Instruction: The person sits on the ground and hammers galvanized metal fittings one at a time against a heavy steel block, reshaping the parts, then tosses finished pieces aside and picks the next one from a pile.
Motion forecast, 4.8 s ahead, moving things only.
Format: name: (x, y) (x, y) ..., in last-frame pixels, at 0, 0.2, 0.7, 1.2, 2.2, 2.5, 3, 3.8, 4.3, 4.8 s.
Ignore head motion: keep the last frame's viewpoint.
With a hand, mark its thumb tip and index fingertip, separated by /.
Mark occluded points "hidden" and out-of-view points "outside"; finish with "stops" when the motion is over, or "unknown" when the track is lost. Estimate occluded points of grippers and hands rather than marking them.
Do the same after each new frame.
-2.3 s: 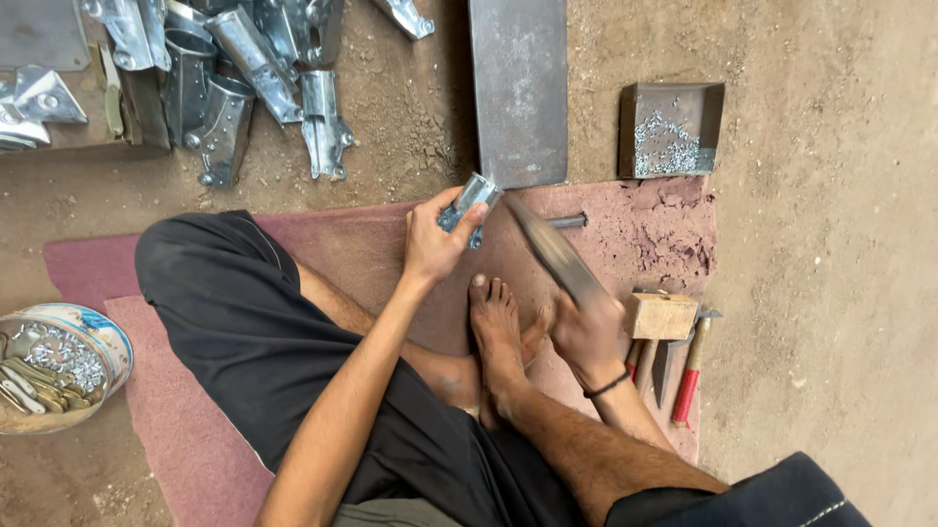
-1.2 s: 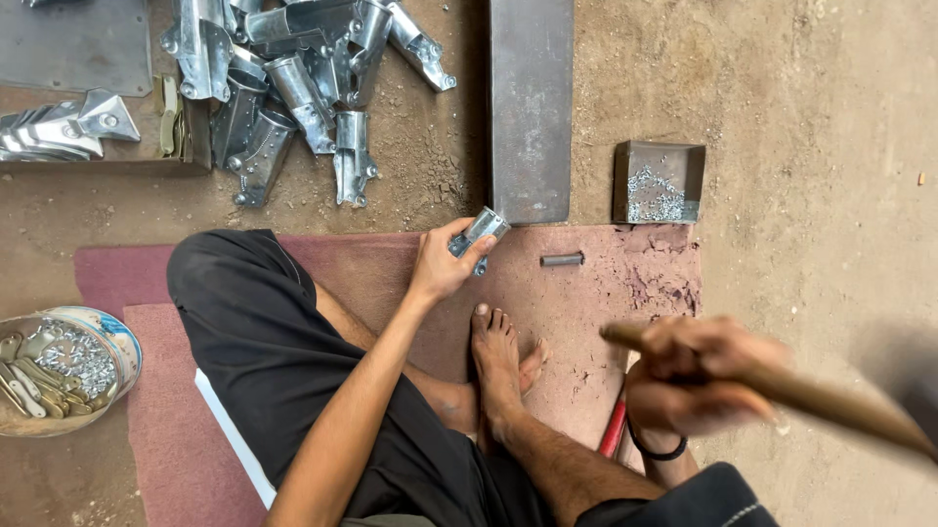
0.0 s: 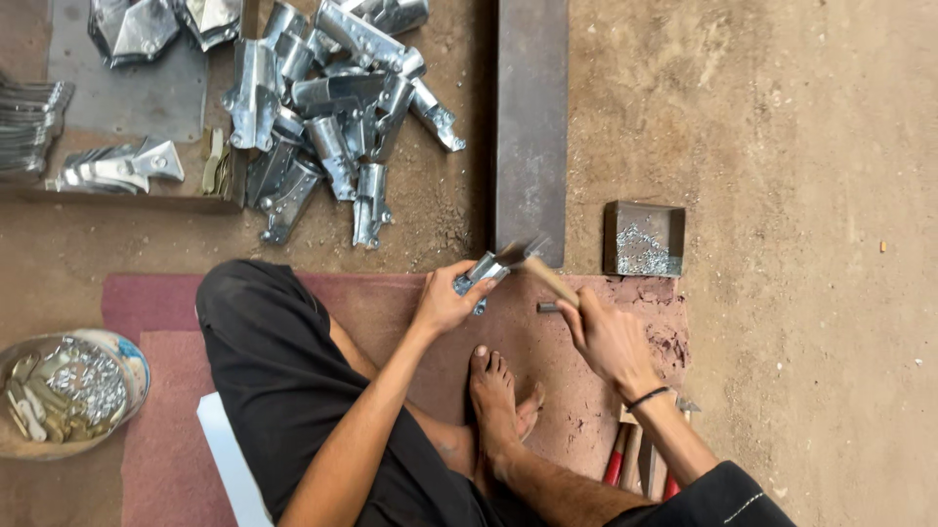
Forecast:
wooden-handled cross-peen hammer: (545, 275) (703, 353) (562, 278) (577, 338) (586, 320) (586, 320) (586, 320) (586, 320) (586, 320) (580, 333)
galvanized tubular metal fitting: (481, 277) (480, 278) (478, 277) (481, 281) (516, 233) (519, 236) (511, 244) (472, 245) (471, 230) (476, 233)
left hand: (494, 281)/(484, 269) (492, 282)/(484, 272) (491, 281)/(484, 271) (485, 286)/(477, 232) (524, 249)/(531, 207) (513, 245)/(528, 210) (511, 240)/(510, 210) (477, 255)/(476, 233) (491, 247)/(489, 221) (489, 248)/(491, 224)
right hand: (586, 299)/(589, 305) (616, 333)/(605, 306) (575, 315)/(585, 311) (578, 352)/(563, 382) (538, 230)/(552, 248) (532, 234)/(540, 254) (570, 234)/(552, 247) (610, 242)/(611, 240) (515, 247)/(527, 238) (566, 380)/(563, 382)

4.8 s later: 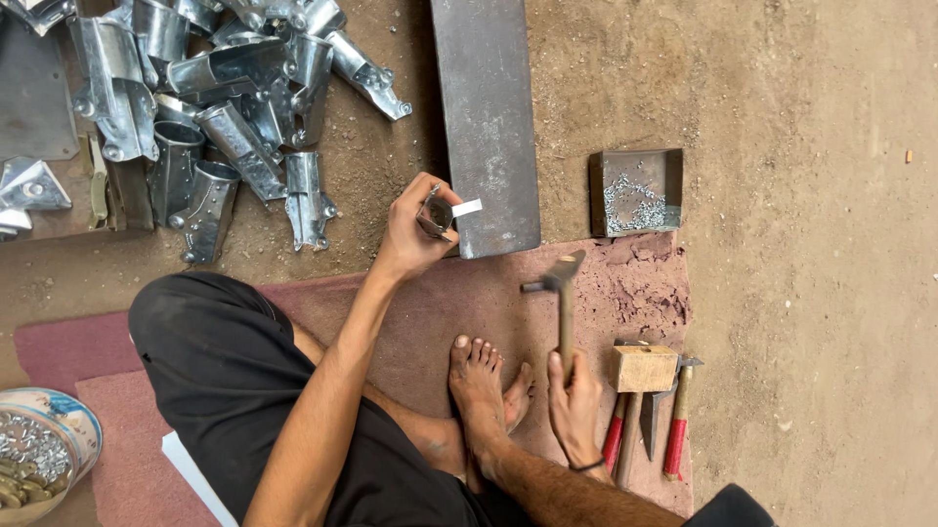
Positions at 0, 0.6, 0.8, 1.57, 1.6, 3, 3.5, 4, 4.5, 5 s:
wooden-handled cross-peen hammer: (566, 315) (548, 273) (549, 277) (575, 288) (569, 287) (702, 269) (617, 221) (605, 327) (576, 356) (576, 356)
galvanized tubular metal fitting: (438, 215) (441, 214) (442, 214) (441, 214) (442, 214) (469, 192) (469, 196) (599, 63) stops
galvanized tubular metal fitting: (368, 78) (368, 78) (368, 78) (368, 78) (368, 78) (368, 78) (368, 78) (368, 78) (370, 61) (542, 331)
left hand: (455, 230)/(454, 203) (455, 234)/(451, 204) (458, 235)/(452, 205) (457, 233)/(439, 185) (455, 234)/(439, 186) (480, 213)/(478, 141) (498, 213)/(497, 143) (361, 47)/(370, 24) (372, 99)/(357, 36) (560, 321)/(564, 302)
right hand: (557, 357)/(555, 357) (553, 324)/(541, 332) (554, 328)/(539, 335) (562, 327)/(542, 325) (555, 322)/(538, 325) (623, 311)/(600, 316) (589, 279)/(571, 302) (586, 353)/(562, 375) (587, 320)/(592, 319) (609, 222)/(549, 275)

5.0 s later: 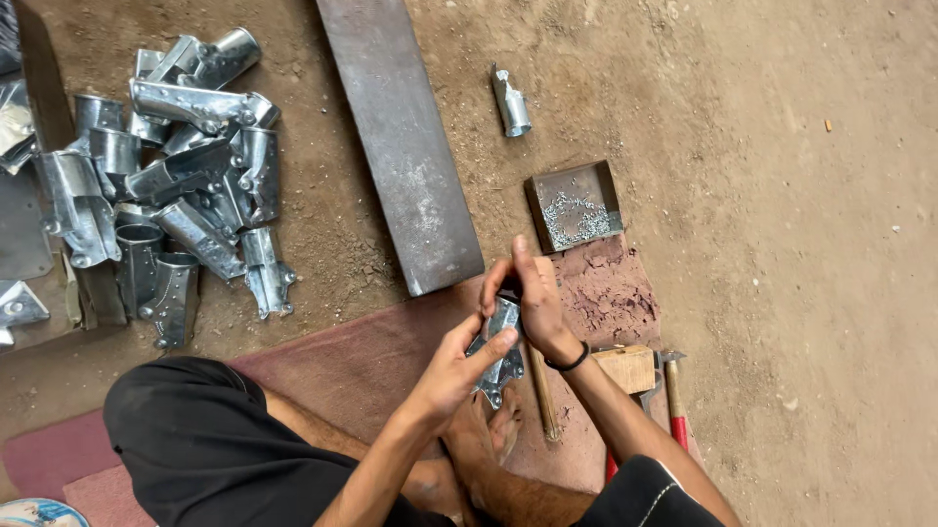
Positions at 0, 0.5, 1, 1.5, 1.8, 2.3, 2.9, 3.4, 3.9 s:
galvanized tubular metal fitting: (497, 348) (467, 341) (459, 357) (428, 343) (408, 326) (408, 320) (406, 333) (393, 341) (412, 316)
left hand: (508, 335)/(515, 318) (482, 340)/(476, 320) (472, 357)/(469, 330) (440, 340)/(437, 326) (417, 322)/(412, 309) (415, 314)/(410, 304) (415, 328)/(407, 317) (401, 337)/(394, 330) (419, 315)/(411, 302)
right hand: (530, 236)/(492, 294) (503, 270)/(475, 287) (460, 335)/(484, 344) (525, 264)/(518, 261) (551, 219)/(562, 215) (561, 238)/(567, 236) (493, 273)/(492, 269) (422, 298)/(423, 286) (489, 330)/(500, 318)

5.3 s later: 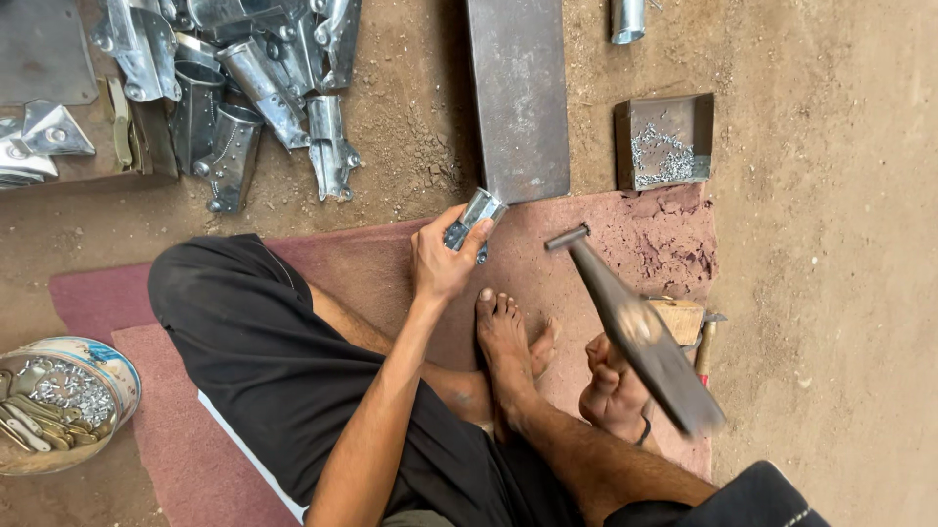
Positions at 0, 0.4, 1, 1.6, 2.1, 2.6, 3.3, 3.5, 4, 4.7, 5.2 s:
wooden-handled cross-peen hammer: (638, 334) (625, 334) (614, 318) (562, 236) (660, 360) (592, 216) (578, 244) (563, 263) (595, 292) stops
galvanized tubular metal fitting: (475, 221) (475, 221) (473, 222) (474, 217) (470, 215) (472, 214) (469, 214) (468, 201) (509, 176) (526, 173) (516, 188)
left hand: (488, 221)/(475, 208) (488, 221)/(476, 209) (488, 221)/(475, 209) (486, 218)/(476, 205) (484, 227)/(469, 200) (485, 223)/(473, 196) (484, 224)/(467, 189) (483, 239)/(466, 161) (496, 191)/(526, 143) (512, 202)/(528, 148) (514, 195)/(512, 157)
right hand: (595, 342)/(590, 309) (567, 316)/(571, 314) (582, 320)/(576, 302) (579, 292)/(587, 309) (621, 337)/(613, 310) (617, 275)/(618, 281) (586, 287)/(591, 296) (571, 290)/(570, 312) (532, 188)/(541, 169) (535, 171)/(548, 194) (570, 171)/(554, 188)

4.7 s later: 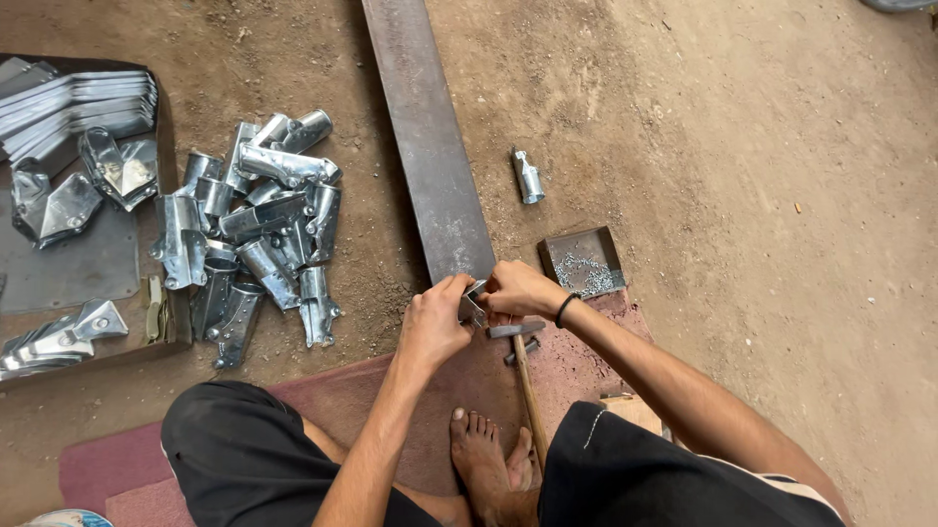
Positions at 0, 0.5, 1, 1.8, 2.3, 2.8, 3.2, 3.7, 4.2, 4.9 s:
wooden-handled cross-peen hammer: (525, 381) (525, 381) (525, 381) (525, 381) (547, 376) (543, 324) (547, 332) (495, 320) (698, 375) (536, 294)
galvanized tubular metal fitting: (473, 302) (468, 313) (422, 317) (421, 306) (427, 305) (430, 307) (431, 307) (431, 309) (429, 308) (450, 292)
left hand: (465, 325)/(469, 283) (465, 319)/(458, 291) (430, 326)/(425, 303) (440, 324)/(436, 301) (440, 317)/(432, 295) (442, 320)/(434, 297) (440, 320)/(431, 295) (437, 323)/(428, 290) (437, 328)/(426, 288) (470, 308)/(465, 258)
right hand: (481, 299)/(496, 315) (509, 295)/(501, 310) (575, 292)/(582, 292) (464, 308)/(481, 287) (550, 416)/(550, 422) (534, 362)/(530, 366) (535, 365)/(533, 349) (514, 364)/(521, 375) (599, 373)/(576, 358) (555, 338)/(547, 351)

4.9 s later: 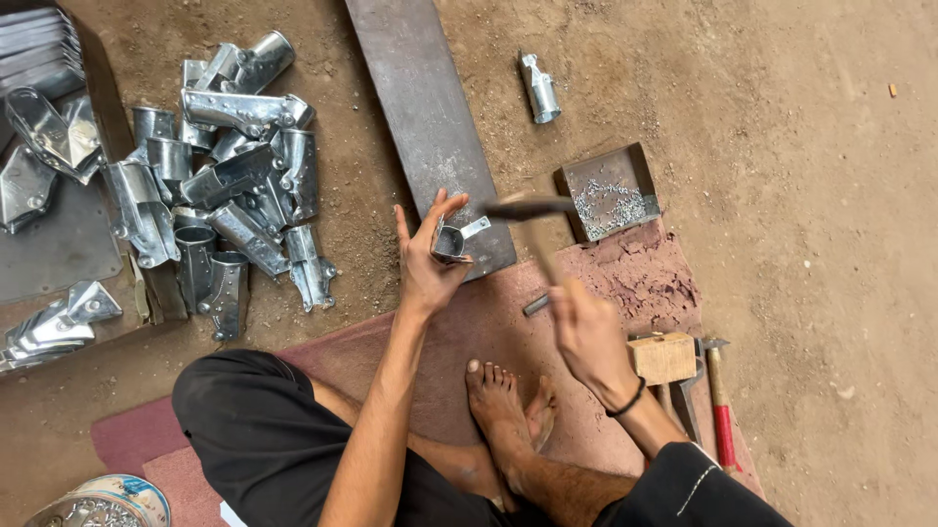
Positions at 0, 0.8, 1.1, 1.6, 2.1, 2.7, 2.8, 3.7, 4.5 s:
wooden-handled cross-peen hammer: (539, 252) (566, 343) (563, 337) (544, 325) stops
galvanized tubular metal fitting: (450, 243) (481, 75) stops
galvanized tubular metal fitting: (308, 266) (303, 259) (308, 255) (459, 321) (508, 353) (480, 423) (476, 432) (491, 398) (519, 370)
left hand: (475, 258)/(464, 202) (330, 250)/(292, 249) (333, 271)/(285, 267) (465, 342)/(438, 312) (518, 350)/(518, 322) (483, 411)/(469, 380) (488, 428)/(468, 400) (503, 441)/(482, 334) (537, 367)/(541, 349)
right hand: (568, 293)/(562, 304) (570, 355)/(562, 385) (567, 346)/(563, 376) (553, 275)/(538, 271) (539, 252)/(500, 294) (498, 377)/(495, 373) (496, 391)/(497, 389) (530, 378)/(533, 369) (551, 268)/(518, 326)

